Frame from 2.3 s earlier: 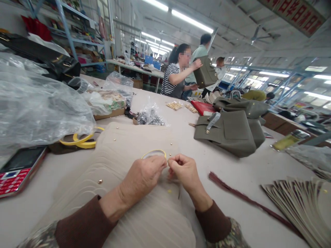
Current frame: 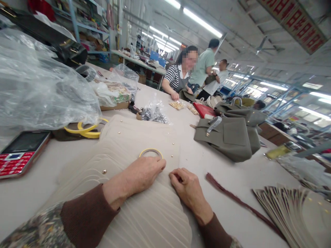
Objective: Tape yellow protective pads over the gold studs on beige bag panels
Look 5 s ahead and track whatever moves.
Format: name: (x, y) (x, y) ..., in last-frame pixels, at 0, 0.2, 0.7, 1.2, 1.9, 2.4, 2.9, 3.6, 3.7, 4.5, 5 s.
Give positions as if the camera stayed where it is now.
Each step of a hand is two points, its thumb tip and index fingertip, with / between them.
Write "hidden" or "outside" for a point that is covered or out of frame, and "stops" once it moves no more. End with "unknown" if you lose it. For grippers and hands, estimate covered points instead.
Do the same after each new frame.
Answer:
yellow tape roll: (152, 157) (154, 159) (161, 156) (159, 160) (151, 156) (150, 156) (154, 154) (160, 160) (161, 159) (153, 152) (152, 154)
left hand: (160, 169)/(161, 173) (162, 170)/(162, 175) (164, 169)/(173, 159) (165, 169)/(165, 171) (160, 167)/(160, 170) (160, 167)/(159, 170) (162, 164)/(163, 167) (165, 168)/(171, 164) (166, 168)/(169, 167) (161, 163)/(161, 167) (160, 164)/(161, 168)
right hand: (174, 176)/(170, 179) (173, 177)/(175, 188) (175, 170)/(171, 167) (176, 171)/(171, 172) (174, 167)/(173, 170) (177, 166)/(176, 165) (174, 169)/(171, 172) (175, 170)/(169, 172) (175, 170)/(170, 171) (176, 165)/(175, 169) (175, 166)/(174, 165)

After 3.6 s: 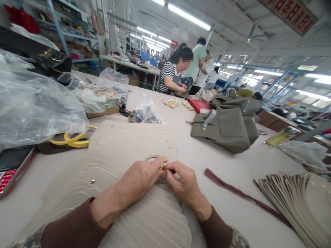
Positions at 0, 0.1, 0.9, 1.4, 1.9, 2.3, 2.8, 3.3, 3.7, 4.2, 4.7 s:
yellow tape roll: (154, 162) (154, 161) (147, 155) (146, 156) (145, 155) (152, 158) (153, 159) (153, 160) (139, 153) stops
left hand: (159, 170)/(165, 164) (160, 169)/(164, 168) (155, 165)/(157, 168) (154, 165)/(156, 170) (153, 165)/(155, 169) (159, 166)/(164, 161) (160, 167)/(161, 167) (158, 166)/(159, 171) (146, 163)/(149, 167) stops
right hand: (169, 171)/(163, 173) (170, 170)/(164, 172) (172, 165)/(171, 169) (171, 166)/(170, 165) (170, 166)/(168, 169) (170, 168)/(168, 170) (168, 168)/(163, 170) (169, 162)/(168, 166) (173, 160)/(173, 163) (169, 167)/(166, 171) (170, 167)/(169, 171)

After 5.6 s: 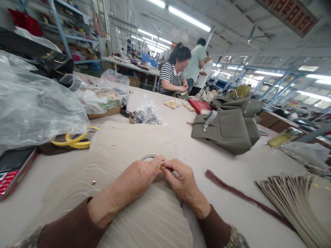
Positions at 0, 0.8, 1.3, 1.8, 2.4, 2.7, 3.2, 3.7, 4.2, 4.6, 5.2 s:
yellow tape roll: (151, 162) (147, 153) (147, 153) (148, 153) (145, 152) (147, 158) (150, 157) (146, 155) (143, 154) (143, 154) (149, 157)
left hand: (158, 171)/(163, 164) (155, 164)/(156, 167) unknown
right hand: (166, 170)/(161, 169) (174, 159)/(174, 163) (172, 160)/(170, 164) (173, 159)/(171, 160) (171, 162)/(168, 166) (172, 167)/(169, 170) (166, 165)/(161, 167) (172, 155)/(173, 159) (170, 158)/(170, 162) (173, 158)/(171, 160) (168, 163)/(166, 165)

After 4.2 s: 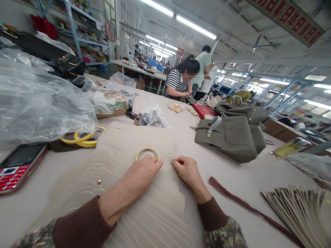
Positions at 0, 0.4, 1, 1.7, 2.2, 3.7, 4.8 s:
yellow tape roll: (147, 156) (147, 156) (153, 160) (151, 159) (144, 152) (120, 176) (119, 169)
beige studded bag panel: (141, 141) (141, 141) (141, 141) (141, 141) (141, 141) (141, 141) (123, 147)
left hand: (155, 167)/(157, 171) (154, 168)/(156, 172) (161, 166)/(168, 159) (160, 165)/(159, 171) (152, 161)/(154, 163) (127, 190)/(134, 192) (131, 180)/(130, 184)
right hand: (174, 162)/(173, 166) (176, 162)/(175, 164) (172, 167)/(169, 168) (167, 166)/(163, 168) (172, 162)/(168, 163) (167, 178)/(164, 175) (156, 133)/(155, 127)

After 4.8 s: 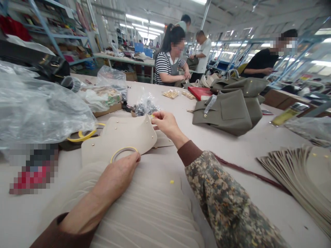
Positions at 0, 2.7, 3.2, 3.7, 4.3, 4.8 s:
yellow tape roll: (125, 156) hidden (122, 156) (130, 159) stops
beige studded bag panel: (124, 138) (137, 148) stops
small cardboard box with bag of metal hardware: (145, 107) (145, 107) (144, 111) stops
right hand: (152, 121)/(151, 116) (130, 107)/(137, 102) (143, 118)/(138, 112) (146, 130)/(138, 122) (156, 123)/(151, 116) (155, 121)/(152, 115)

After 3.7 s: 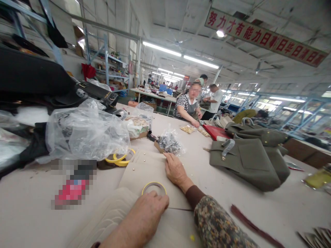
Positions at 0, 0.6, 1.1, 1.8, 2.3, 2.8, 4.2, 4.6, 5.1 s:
yellow tape roll: (154, 192) (155, 194) (155, 192) (154, 193) (156, 195) (159, 199) (157, 197) stops
left hand: (157, 208)/(164, 213) (163, 207)/(163, 214) (163, 207)/(165, 213) (162, 207)/(164, 212) (164, 210)/(164, 217) (167, 215)/(162, 225) (165, 215)/(163, 223) stops
right hand: (169, 163)/(163, 154) (178, 157)/(174, 149) (177, 155)/(174, 149) (170, 158)/(168, 151) (200, 213)/(197, 214) (202, 214)/(201, 203) (197, 221)/(197, 227) (197, 217)/(201, 228) (196, 218)/(196, 227)

